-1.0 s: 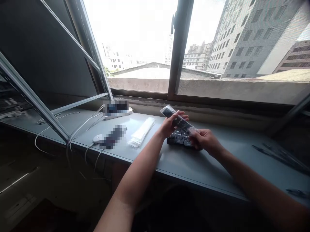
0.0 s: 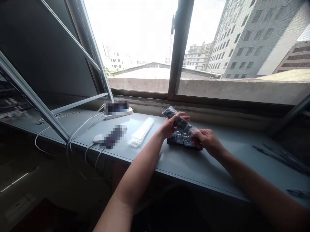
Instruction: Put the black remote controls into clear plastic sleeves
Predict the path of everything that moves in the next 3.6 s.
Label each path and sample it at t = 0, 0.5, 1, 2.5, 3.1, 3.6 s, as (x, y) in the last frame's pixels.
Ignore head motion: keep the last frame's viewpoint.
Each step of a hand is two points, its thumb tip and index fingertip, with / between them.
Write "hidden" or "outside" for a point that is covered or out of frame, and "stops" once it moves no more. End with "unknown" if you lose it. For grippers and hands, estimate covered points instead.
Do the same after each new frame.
black remote control: (178, 121) (178, 120) (174, 118) (181, 120) (185, 120) (183, 119)
left hand: (180, 112)/(185, 113) (185, 117)/(190, 117) (178, 112)/(182, 111) (182, 113)/(183, 115) (181, 115)/(178, 114) (182, 115)/(180, 114)
right hand: (190, 130)/(192, 139) (189, 131)/(191, 141) (190, 129)/(192, 138) (188, 132)/(187, 140) (190, 130)/(187, 136) (188, 131)/(186, 137)

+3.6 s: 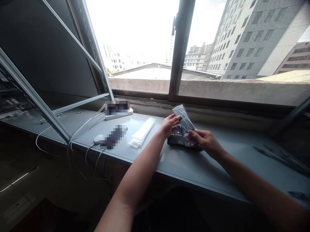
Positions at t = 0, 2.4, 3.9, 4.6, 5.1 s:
black remote control: (184, 119) (179, 118) (164, 129) stops
clear plastic sleeve: (186, 122) (178, 123) (165, 135) stops
left hand: (183, 116)/(180, 115) (178, 114)/(180, 117) (165, 119)/(159, 122) (163, 123)/(158, 125) (163, 122)/(158, 124)
right hand: (189, 132)/(187, 138) (184, 139)/(180, 137) (188, 133)/(186, 133) stops

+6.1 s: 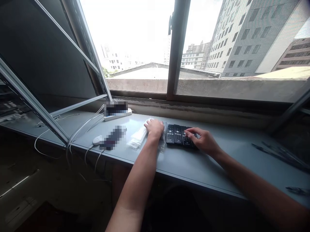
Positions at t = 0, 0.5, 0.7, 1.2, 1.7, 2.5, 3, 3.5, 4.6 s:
clear plastic sleeve: (141, 133) (151, 124) (147, 126) (147, 127) (170, 115) (175, 117) (173, 116) (172, 117) (174, 119)
left hand: (161, 121)/(157, 123) (161, 115)/(165, 111) (154, 116)/(157, 115) (152, 117)/(155, 116) (174, 112)/(175, 108) (159, 107)/(167, 104) (183, 119)/(188, 119) (179, 115)/(181, 115) (167, 111)/(175, 112)
right hand: (187, 132)/(184, 133) (187, 132)/(185, 133) (187, 132)/(184, 133) (186, 132)/(185, 134) (186, 132)/(185, 125) (191, 128)/(190, 129) (192, 129)/(187, 125) (191, 129)/(187, 123) (184, 139)/(179, 128)

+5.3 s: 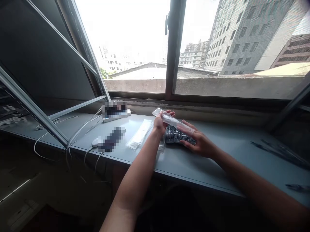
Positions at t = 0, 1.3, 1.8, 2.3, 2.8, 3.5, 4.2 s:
clear plastic sleeve: (173, 120) (172, 122) (173, 119) (171, 118) (166, 117) stops
black remote control: (192, 139) (192, 139) (192, 139) (192, 139) (192, 139) (194, 135) (199, 126)
left hand: (162, 111)/(170, 111) (155, 110)/(161, 110) (177, 115)/(176, 112) (178, 115)/(176, 113) (172, 114)/(169, 112) (169, 112)/(167, 111) (169, 112)/(166, 112)
right hand: (181, 142)/(177, 127) (182, 142)/(179, 123) (182, 141)/(178, 125) (181, 141)/(177, 125) (185, 136)/(180, 126) (193, 132)/(193, 123) (202, 122)/(196, 121)

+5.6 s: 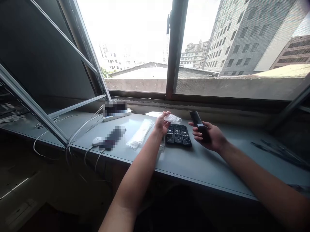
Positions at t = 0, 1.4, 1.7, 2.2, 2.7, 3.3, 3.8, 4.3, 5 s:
black remote control: (200, 127) (197, 130) (198, 128) (199, 126) (198, 125) (196, 125) (199, 125) (199, 127) (188, 128)
left hand: (169, 112)/(166, 111) (169, 112)/(166, 111) (170, 112)/(166, 111) (170, 112)/(166, 111) (170, 113)/(166, 112) (168, 111)/(167, 111) (167, 111)/(167, 112) (166, 109)/(165, 110) (164, 108)/(162, 109)
right hand: (200, 122)/(192, 122) (197, 124)/(191, 123) (199, 123)/(192, 121) (199, 122)/(193, 122) (199, 121)/(193, 121) (196, 125)/(193, 121) (194, 128)/(196, 122) (190, 129)/(189, 124) (190, 127)/(185, 125)

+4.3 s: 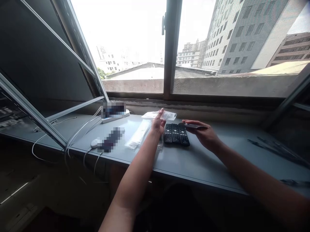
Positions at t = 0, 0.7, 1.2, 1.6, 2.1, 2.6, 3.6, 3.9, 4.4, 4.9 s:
clear plastic sleeve: (159, 116) (158, 115) (166, 113) (159, 111) (165, 110) (167, 113) (172, 113) (171, 113) (170, 120) (175, 119)
black remote control: (195, 126) (185, 127) (186, 130) (180, 126) (177, 122) (176, 126) (177, 124) (176, 123) (171, 124) (177, 123)
left hand: (163, 109)/(162, 110) (161, 108)/(160, 109) (181, 116)/(178, 113) (173, 110)/(172, 111) (182, 117)/(181, 117) (177, 113)/(176, 117) (182, 113)/(182, 116) (179, 112)/(180, 113) (174, 110)/(173, 111) (180, 112)/(180, 113)
right hand: (187, 128)/(186, 123) (187, 126)/(183, 125) (184, 127)/(182, 124) (183, 127)/(186, 134) (182, 130)/(180, 133) (180, 133)/(179, 136) (180, 133)/(179, 132) (180, 133)/(181, 136) (176, 140)/(176, 136) (180, 134)/(184, 139)

